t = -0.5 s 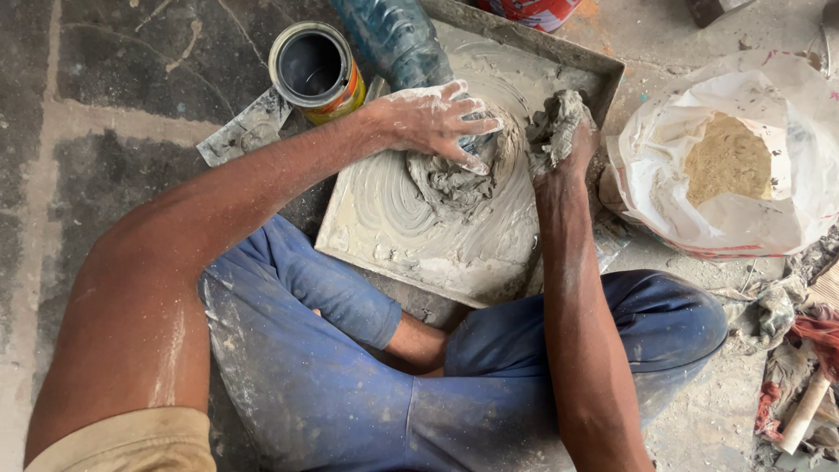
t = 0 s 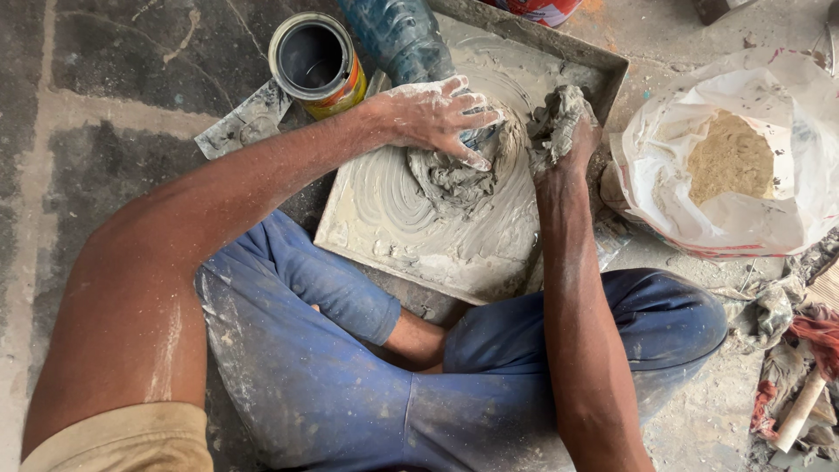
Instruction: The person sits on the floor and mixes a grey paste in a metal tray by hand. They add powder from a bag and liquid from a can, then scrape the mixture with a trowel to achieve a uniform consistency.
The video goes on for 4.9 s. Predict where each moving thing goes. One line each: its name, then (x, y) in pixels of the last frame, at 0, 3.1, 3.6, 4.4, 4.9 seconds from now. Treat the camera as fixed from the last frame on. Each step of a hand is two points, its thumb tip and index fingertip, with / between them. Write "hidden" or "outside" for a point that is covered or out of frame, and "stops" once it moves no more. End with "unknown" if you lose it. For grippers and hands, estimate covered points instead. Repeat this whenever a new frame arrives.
blue plastic bottle: (404, 39) hidden (367, 12) stops
right hand: (573, 89)/(562, 89) (456, 153)/(451, 147) (435, 166)/(448, 116) (466, 145)/(466, 150) (464, 136)/(469, 125)

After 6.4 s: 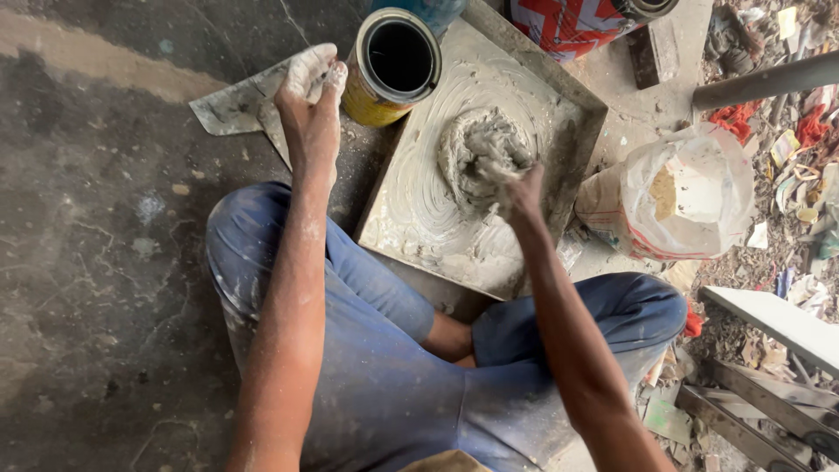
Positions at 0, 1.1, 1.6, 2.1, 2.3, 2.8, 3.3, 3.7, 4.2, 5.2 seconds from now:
left hand: (335, 68)/(330, 48) (330, 65)/(327, 50) (327, 64)/(324, 49) (318, 58)/(315, 41) (322, 55)/(318, 37) (323, 53)/(319, 34) (353, 96)/(330, 55) (410, 130)/(346, 52) (424, 103)/(340, 15) (437, 80)/outside
right hand: (486, 152)/(523, 149) (501, 109)/(498, 93) (452, 80)/(453, 74) (487, 171)/(457, 180) (499, 135)/(500, 141) (496, 160)/(491, 162) (507, 177)/(522, 175) (509, 83)/(506, 60) (470, 145)/(459, 144) (462, 214)/(468, 203)

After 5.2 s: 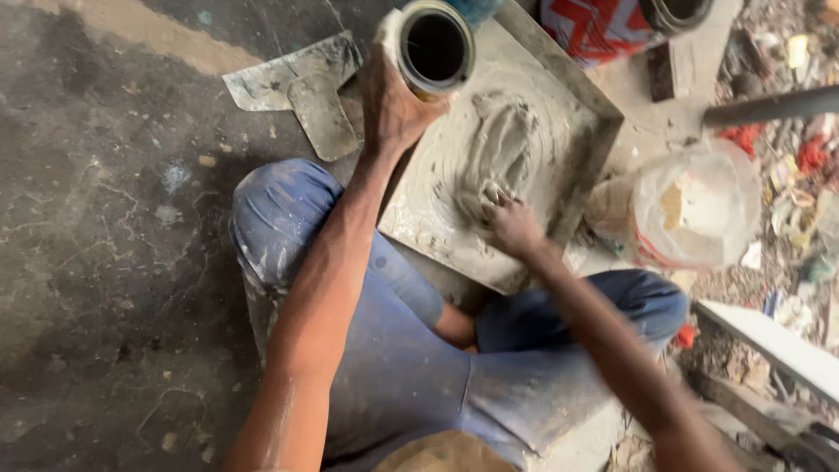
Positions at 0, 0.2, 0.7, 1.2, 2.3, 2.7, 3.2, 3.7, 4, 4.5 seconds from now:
open yellow tin can: (431, 51) (439, 56) (461, 60) (474, 75) (483, 95) (481, 109) (514, 109) (537, 112) (541, 115) (730, 178)
left hand: (468, 75)/outside (476, 79)/outside (487, 96)/(427, 0) (496, 125)/(449, 22) (503, 149)/(495, 48) (488, 160)/(509, 76) (505, 149)/(556, 125) (528, 141)/(574, 144) (535, 158)/(591, 110) (691, 234)/(783, 120)
right hand: (474, 209)/(481, 199) (508, 172)/(499, 168) (513, 83)/(515, 73) (500, 180)/(475, 179) (509, 154)/(515, 130) (508, 170)/(507, 159) (505, 149)/(496, 145) (510, 149)/(497, 142) (513, 150)/(495, 148) (540, 134)/(527, 121)

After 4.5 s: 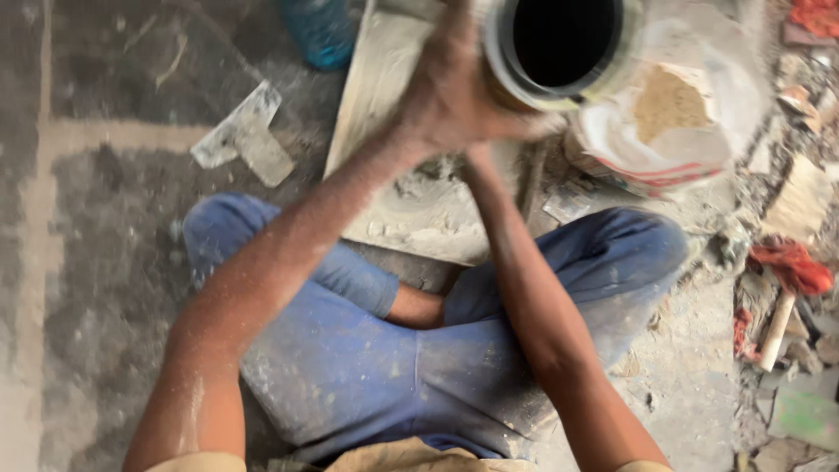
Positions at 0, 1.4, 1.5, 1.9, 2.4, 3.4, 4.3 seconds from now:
open yellow tin can: (557, 46) (753, 374) (736, 367) stops
left hand: (576, 129)/outside (694, 383)/(736, 348) (597, 302)/(620, 276) (254, 259)/(225, 234) (251, 215)/(205, 187) (246, 195)/(222, 185) (234, 316)/(223, 305)
right hand: (440, 94)/(432, 87) (406, 150)/(409, 118) (424, 148)/(443, 125) (468, 92)/(482, 68) (457, 82)/(446, 89) (439, 143)/(447, 109) (481, 137)/(490, 130)

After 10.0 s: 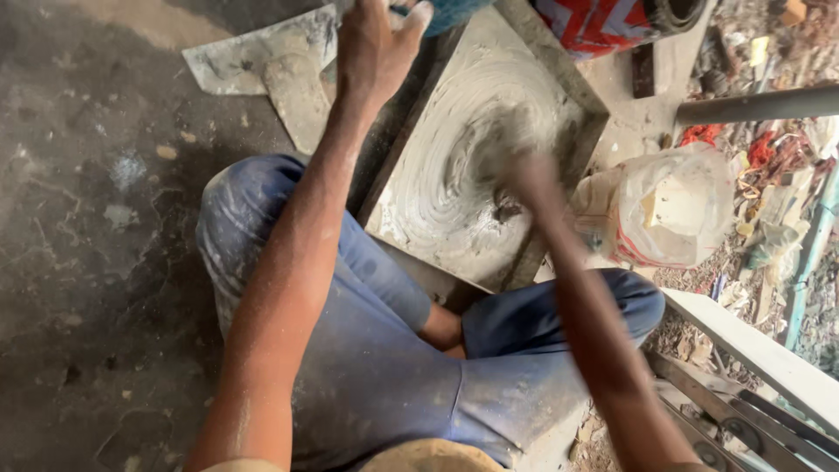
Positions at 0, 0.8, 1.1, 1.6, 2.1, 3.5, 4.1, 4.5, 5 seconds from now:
left hand: outside (435, 12)/outside (444, 10)/outside (432, 5)/outside (441, 1)/outside outside outside outside (425, 1)/outside
right hand: (511, 149)/(502, 129) (534, 178)/(549, 192) (501, 85)/(505, 75) (504, 174)/(503, 164) (521, 184)/(520, 188) (495, 172)/(466, 171) (507, 173)/(501, 176) (538, 108)/(538, 97) (436, 187)/(444, 180)

